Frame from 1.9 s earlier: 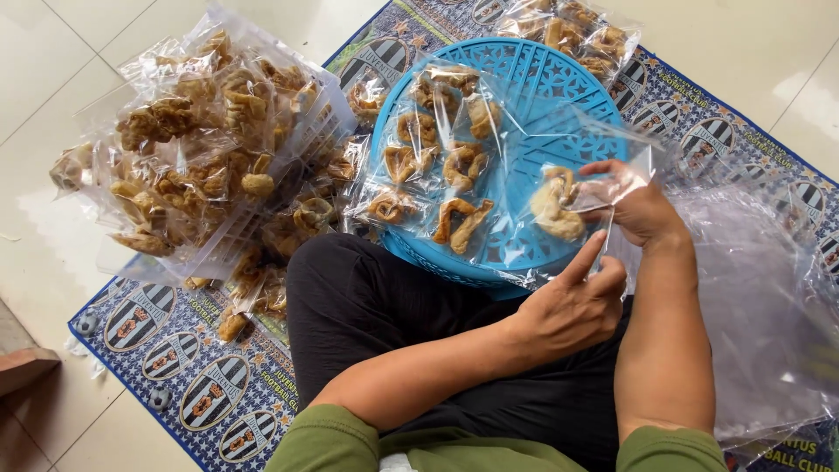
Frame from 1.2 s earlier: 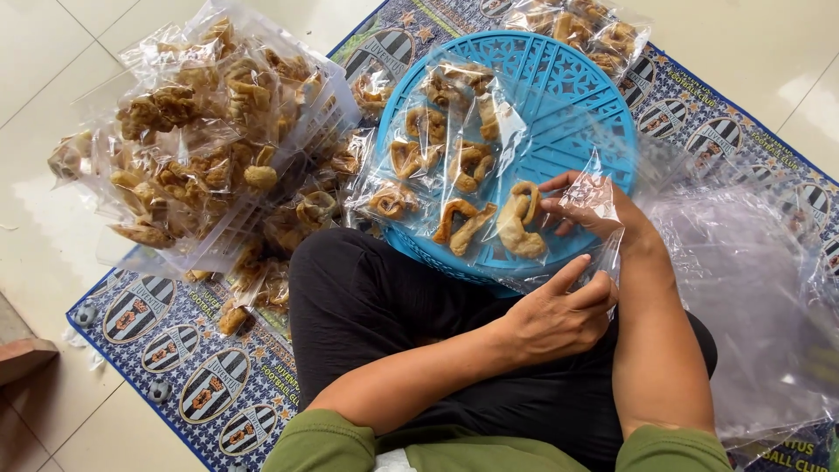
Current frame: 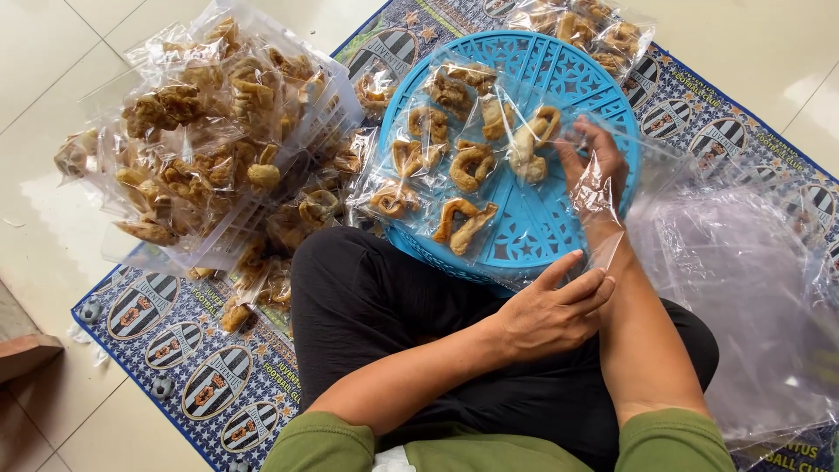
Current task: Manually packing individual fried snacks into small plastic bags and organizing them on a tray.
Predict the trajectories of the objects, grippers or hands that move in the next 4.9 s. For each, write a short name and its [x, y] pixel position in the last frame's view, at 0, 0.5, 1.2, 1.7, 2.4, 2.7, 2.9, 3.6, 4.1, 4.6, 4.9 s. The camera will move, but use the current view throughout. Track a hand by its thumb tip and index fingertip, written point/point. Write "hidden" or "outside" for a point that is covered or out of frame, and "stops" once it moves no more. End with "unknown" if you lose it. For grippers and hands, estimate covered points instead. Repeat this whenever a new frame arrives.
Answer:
chunky folded snack in clear packet: hidden hidden hidden hidden hidden [289, 186] [351, 179] [484, 233] [475, 233] [472, 226] [479, 233]
left hand: [595, 307]/[591, 314] [596, 312]/[589, 314] [495, 240]/[491, 203] [491, 239]/[486, 201] [293, 222]/[285, 221] [287, 196]/[286, 195] [318, 186]/[314, 184] [458, 223]/[415, 163] [448, 210]/[427, 190] [452, 207]/[427, 173] [461, 217]/[441, 174]
right hand: [556, 139]/[577, 125] [520, 167]/[549, 124] [532, 167]/[545, 126] [530, 169]/[565, 125] [685, 167]/[681, 169] [714, 138]/[712, 134] [644, 140]/[646, 136] [495, 226]/[505, 219] [502, 200]/[508, 193] [500, 214]/[507, 205] [504, 212]/[508, 200]

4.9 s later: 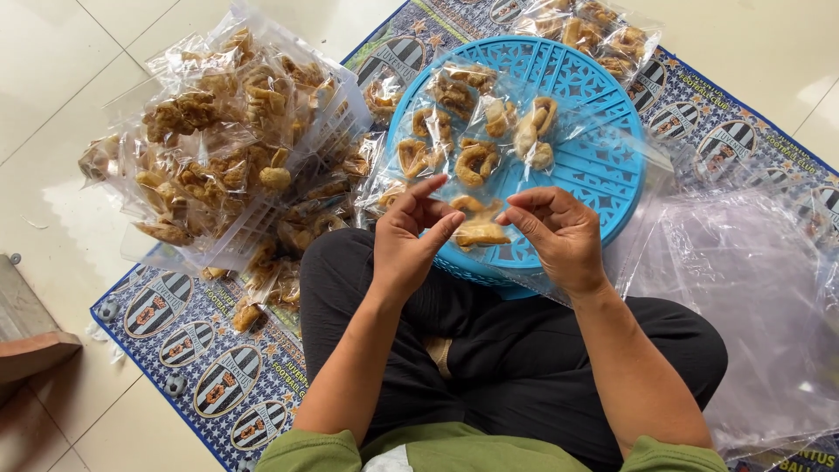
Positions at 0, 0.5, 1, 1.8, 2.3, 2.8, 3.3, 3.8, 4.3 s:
chunky folded snack in clear packet: [480, 233] [482, 233] [479, 236] [475, 233] [475, 251] [479, 249] [473, 240] [466, 234] [454, 234]
left hand: [462, 217]/[443, 176] [468, 218]/[463, 207] [453, 218]/[462, 215] [470, 212]/[462, 198] [468, 213]/[473, 202] [449, 225]/[470, 207] [465, 216]/[468, 192] [463, 223]/[460, 197] [442, 205]/[444, 209]
right hand: [504, 213]/[509, 201] [514, 216]/[519, 209] [516, 213]/[507, 216] [498, 217]/[500, 207] [498, 214]/[498, 209] [514, 216]/[497, 215] [492, 223]/[493, 205] [501, 216]/[490, 216] [497, 233]/[468, 216]

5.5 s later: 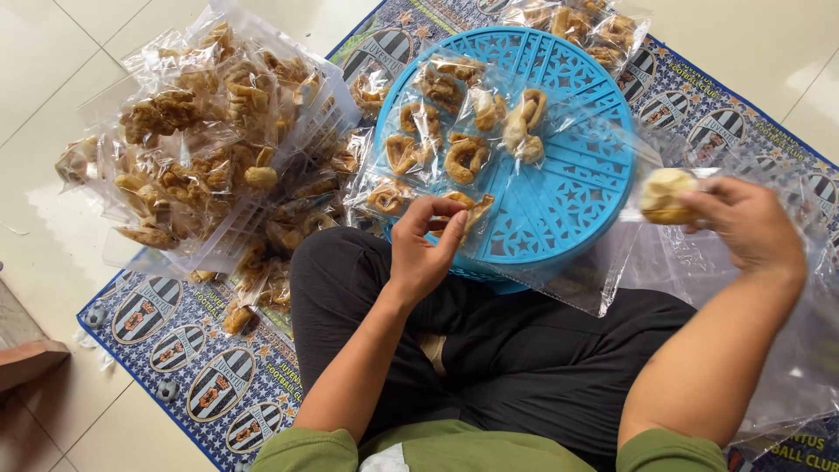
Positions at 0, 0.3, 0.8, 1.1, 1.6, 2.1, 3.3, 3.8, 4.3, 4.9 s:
chunky folded snack in clear packet: [667, 197] [594, 182] [535, 164] [516, 170] [508, 173] stops
golden oblong snack in clear packet: hidden hidden hidden hidden hidden hidden hidden hidden [347, 193] [381, 205]
left hand: [463, 213]/[463, 211] [550, 289]/[550, 270] [558, 291]/[553, 299] [554, 295]/[551, 303] [564, 301]/[552, 283] [528, 239]/[510, 182] [511, 229]/[501, 182] [335, 204]/[327, 209] [335, 189]/[341, 186] [371, 202]/[372, 195]
right hand: [682, 196]/[684, 201] [615, 182]/[605, 182] [550, 177]/[553, 156] [535, 180]/[538, 149] [530, 172]/[540, 170] [529, 173]/[553, 183] [534, 237]/[531, 211] [525, 223]/[529, 215] [529, 223]/[531, 213] [491, 244]/[499, 187]

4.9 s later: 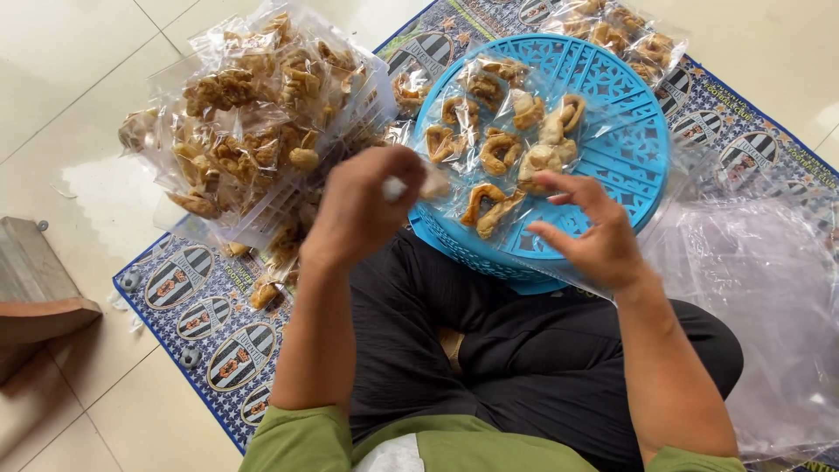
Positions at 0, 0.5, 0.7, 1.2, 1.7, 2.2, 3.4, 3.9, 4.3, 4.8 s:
golden oblong snack in clear packet: [430, 184] [518, 234] [511, 236] [510, 238] [502, 229] [511, 207] [507, 208] [490, 232] [486, 240] [496, 229]
left hand: [420, 180]/[423, 173] [498, 180]/[443, 118] [491, 210]/[488, 201] [505, 221]/[502, 206] [477, 213]/[483, 199] [475, 198]/[473, 189] [478, 220]/[472, 218] [473, 215]/[468, 198] [471, 219]/[477, 204] [468, 211]/[487, 209]
right hand: [527, 233]/[541, 177] [529, 221]/[526, 211] [522, 219]/[519, 210] [518, 223]/[519, 212] [535, 246]/[537, 183] [531, 224]/[535, 202] [542, 215]/[552, 201] [510, 247]/[508, 215] [507, 246]/[505, 231] [516, 223]/[520, 222]

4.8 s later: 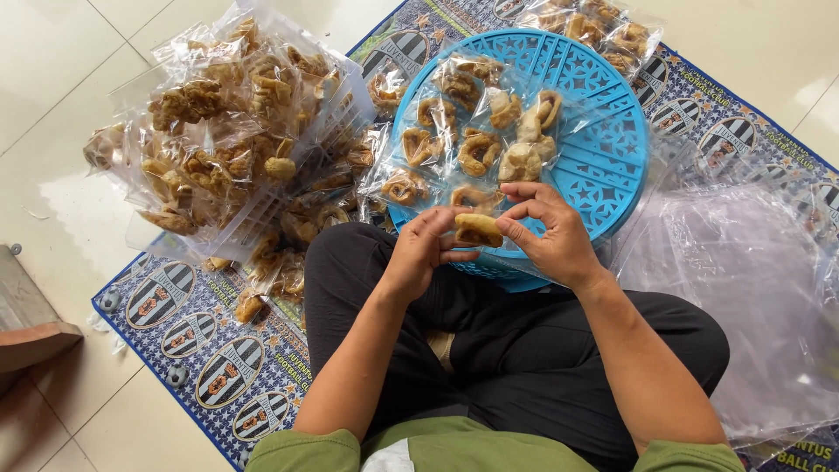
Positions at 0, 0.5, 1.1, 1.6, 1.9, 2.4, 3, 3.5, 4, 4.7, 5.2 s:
golden oblong snack in clear packet: [477, 229] [478, 225] [477, 225] [476, 230] [475, 225] [462, 217] [470, 229] [474, 237] [477, 242] [474, 240] [481, 217]
left hand: [448, 213]/[468, 209] [460, 222]/[462, 211] [466, 234]/[460, 217] [434, 204]/[451, 202] [455, 221]/[448, 198] [438, 214]/[431, 192] [450, 225]/[446, 197] [460, 234]/[455, 209] [461, 236]/[456, 214] [440, 228]/[447, 214] [437, 219]/[448, 196]
right hand: [497, 222]/[501, 221] [498, 225]/[496, 199] [505, 215]/[513, 202] [505, 212]/[511, 213] [506, 210]/[510, 212] [499, 228]/[504, 222] [514, 242]/[507, 214] [494, 219]/[493, 218] [493, 226]/[494, 217] [500, 225]/[489, 222] [508, 249]/[498, 207]

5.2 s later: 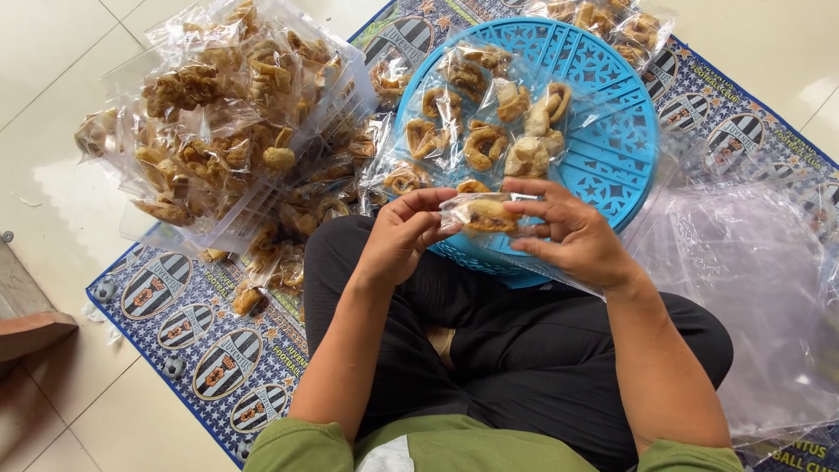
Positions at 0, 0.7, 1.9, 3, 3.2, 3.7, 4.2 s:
golden oblong snack in clear packet: [489, 215] [627, 170] [602, 197] [514, 219] stops
left hand: [441, 215]/[452, 192] [589, 171]/[577, 166] [624, 289]/[611, 290] [615, 303]/[627, 294] [590, 262]/[601, 225] [556, 279]/[534, 212] [537, 267]/[540, 268]
right hand: [514, 248]/[505, 204] [630, 177]/[649, 149] [619, 187]/[617, 178] [529, 207]/[535, 197] [531, 207]/[537, 194] [590, 194]/[617, 204] [682, 139]/[698, 126]

